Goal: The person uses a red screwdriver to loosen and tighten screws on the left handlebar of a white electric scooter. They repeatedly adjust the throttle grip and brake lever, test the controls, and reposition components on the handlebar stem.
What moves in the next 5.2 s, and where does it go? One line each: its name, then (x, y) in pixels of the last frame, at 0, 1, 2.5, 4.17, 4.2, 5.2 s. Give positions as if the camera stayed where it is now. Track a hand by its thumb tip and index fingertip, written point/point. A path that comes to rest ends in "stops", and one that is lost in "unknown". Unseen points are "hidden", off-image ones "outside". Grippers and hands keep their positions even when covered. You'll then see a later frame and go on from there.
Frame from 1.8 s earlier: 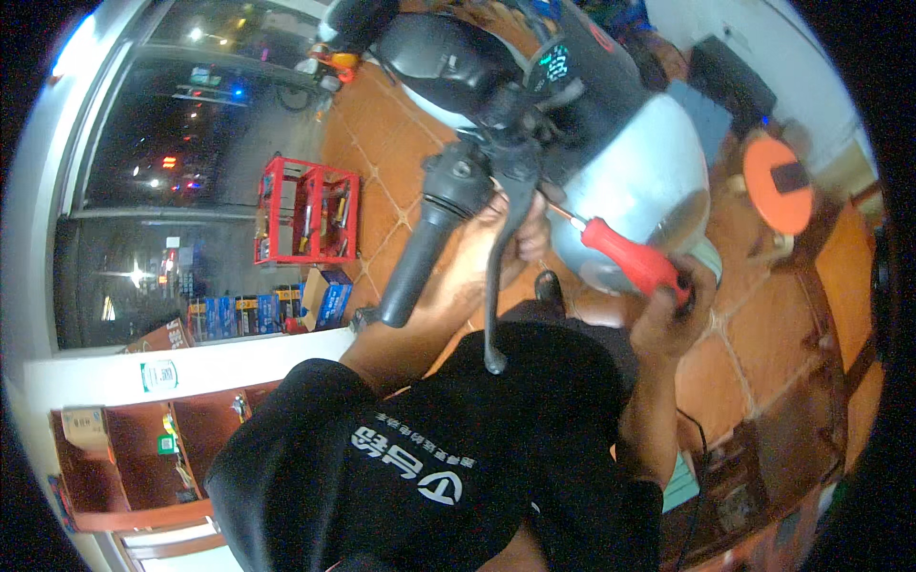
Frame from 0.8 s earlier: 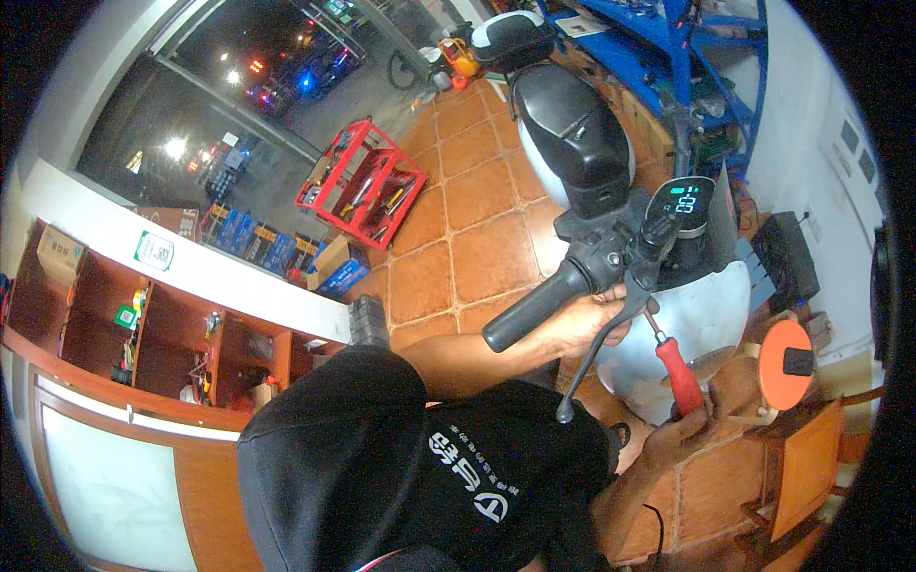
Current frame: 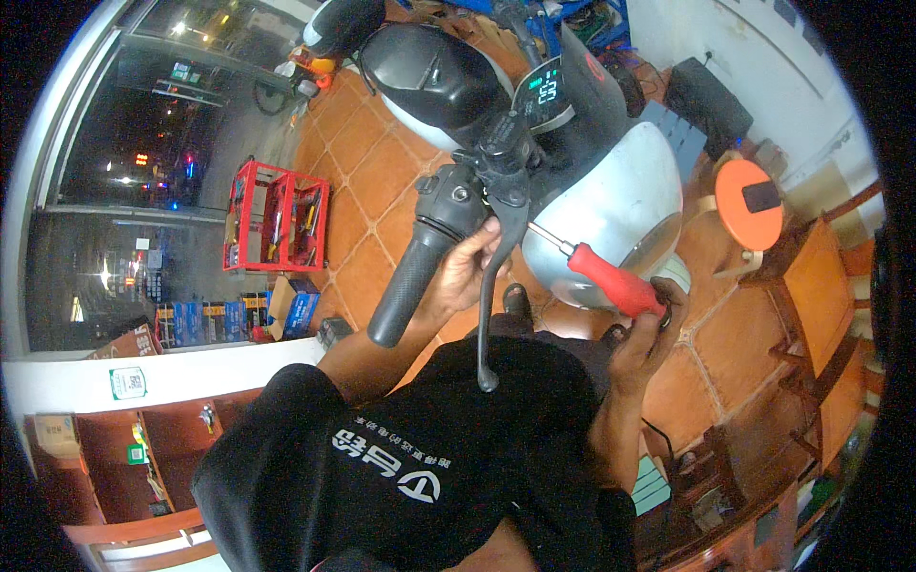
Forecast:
left hand: (487, 220)/(506, 222) (399, 184)/(481, 195) (395, 187)/(481, 197) (411, 192)/(470, 197) stops

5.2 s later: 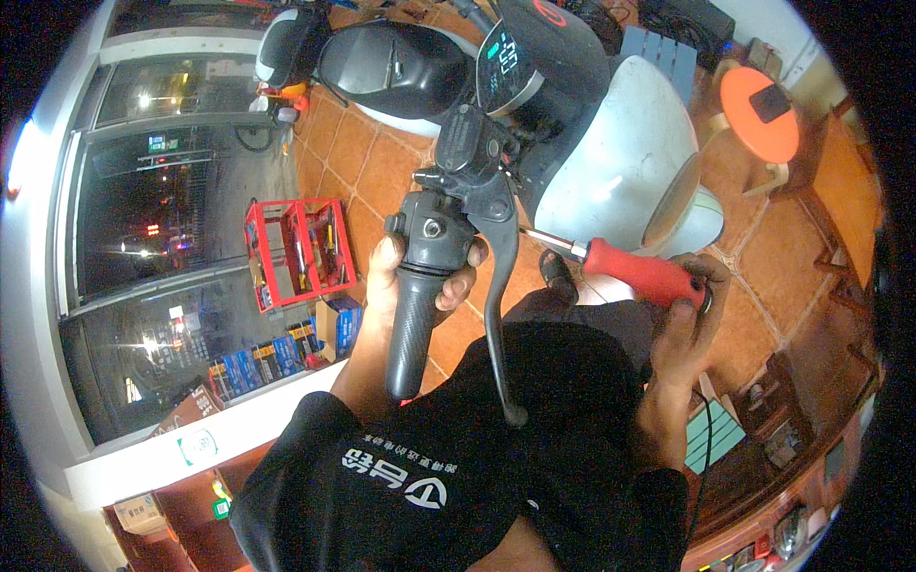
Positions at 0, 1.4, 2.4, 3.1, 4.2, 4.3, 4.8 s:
red-handled screwdriver: (618, 265) (627, 269) (631, 269) (635, 264) (633, 274) stops
left hand: (377, 232)/(463, 211) (362, 226)/(466, 210) (401, 200)/(469, 212) (417, 196)/(472, 210) (403, 196)/(473, 207) stops
right hand: (685, 298)/(681, 266) (704, 311)/(693, 264) (706, 301)/(696, 260) (704, 289)/(694, 260) (699, 308)/(701, 267) (694, 321)/(700, 266) (712, 301)/(699, 268)

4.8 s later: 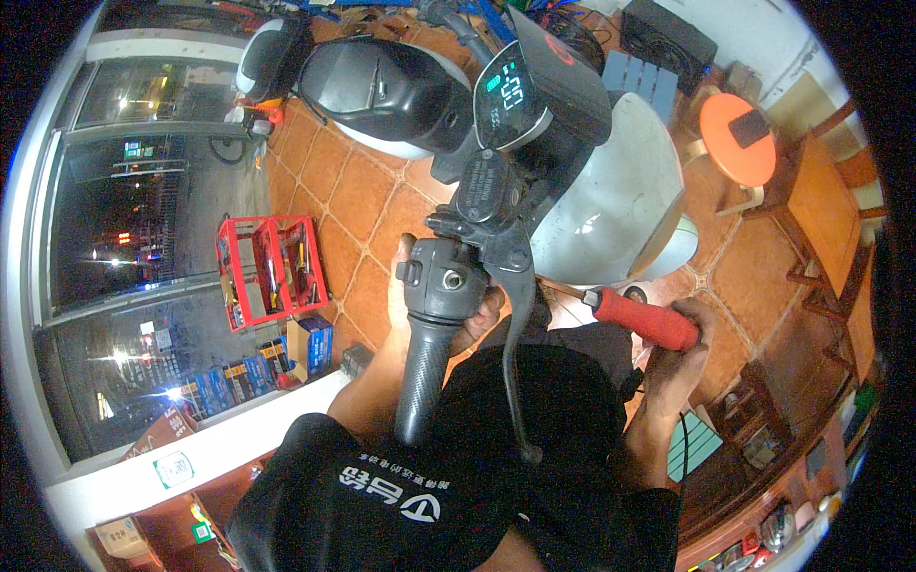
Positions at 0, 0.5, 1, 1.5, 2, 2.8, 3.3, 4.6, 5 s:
red-handled screwdriver: (623, 310) (627, 309) (627, 313) (628, 313) (625, 318) (672, 304) (679, 290) (661, 261) (657, 258)
left hand: (389, 233)/(467, 245) (395, 236)/(475, 248) (397, 235)/(486, 241) (397, 237)/(491, 241) (403, 232)/(492, 240) (512, 252)/(539, 271) (575, 205)/(600, 202) (529, 225)/(555, 211) (522, 224)/(547, 206)
right hand: (695, 335)/(682, 302) (692, 345)/(683, 303) (697, 346)/(686, 302) (693, 352)/(686, 304) (693, 350)/(678, 317) (724, 327)/(702, 296) (721, 311)/(702, 274) (718, 293)/(694, 260) (705, 294)/(687, 266)

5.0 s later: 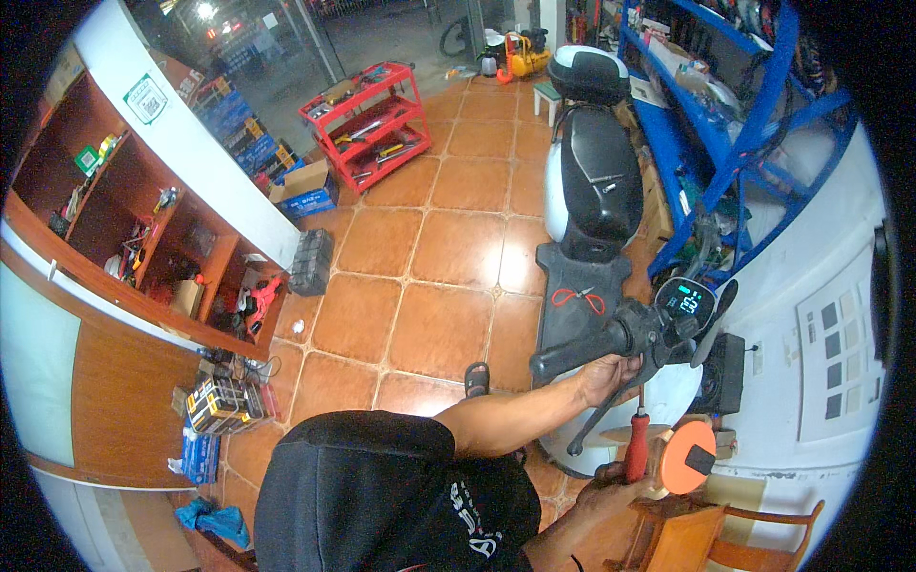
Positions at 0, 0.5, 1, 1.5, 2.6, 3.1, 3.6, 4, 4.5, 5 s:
red-handled screwdriver: (638, 438) (634, 439) (630, 436) (624, 425) (623, 426) (625, 427) (625, 429) (634, 436) stops
left hand: (632, 348)/(645, 357) (623, 355)/(633, 354) (627, 341)/(631, 349) (620, 333)/(631, 340) (619, 330)/(630, 342) (621, 334)/(632, 342) (618, 335)/(634, 341) (619, 342)/(626, 336) (625, 340)/(634, 342) (624, 342)/(628, 345)

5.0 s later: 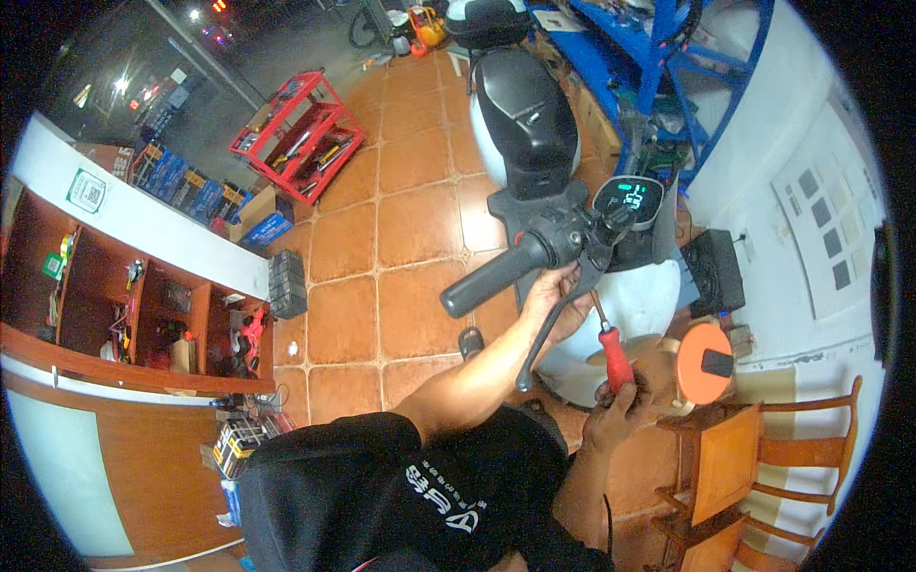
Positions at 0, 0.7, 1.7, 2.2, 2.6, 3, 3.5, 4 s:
red-handled screwdriver: (613, 349) (632, 369) (640, 386) (644, 398) (602, 390) (599, 453) outside outside
left hand: (567, 259)/(574, 261) (568, 257)/(572, 249) (568, 256)/(566, 243) (563, 256)/(566, 248) (546, 240)/(562, 237) (544, 206)/(563, 213) (584, 186)/(594, 201) (586, 172)/(590, 187)
right hand: (633, 381)/(635, 370) (651, 392)/(658, 382) (666, 418)/(663, 410) (680, 430)/(668, 419) (646, 381)/(647, 371) (623, 492)/(619, 480) outside outside

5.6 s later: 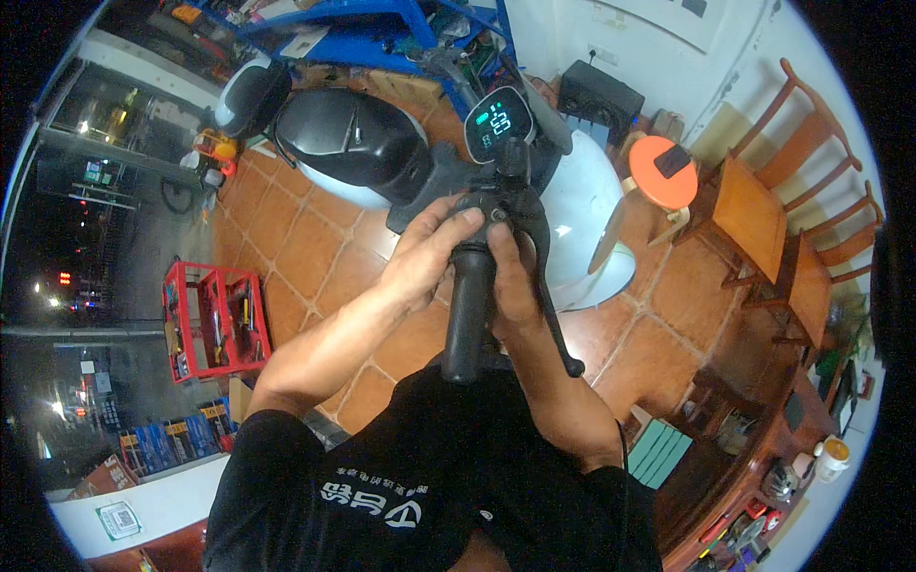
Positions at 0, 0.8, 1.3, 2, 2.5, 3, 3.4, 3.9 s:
left hand: (473, 210)/(483, 202) (470, 217)/(479, 214) (429, 205)/(470, 222) (417, 187)/(466, 209) (443, 289)/(448, 302) (400, 369)/(392, 377) (404, 392)/(399, 396) (646, 406)/(634, 397)
right hand: (500, 225)/(481, 210) (493, 244)/(488, 215) (493, 250)/(487, 220) (491, 252)/(497, 211) (626, 355)/(626, 348) (561, 507)/(557, 510) (546, 529)/(546, 530) (623, 426)/(626, 417)

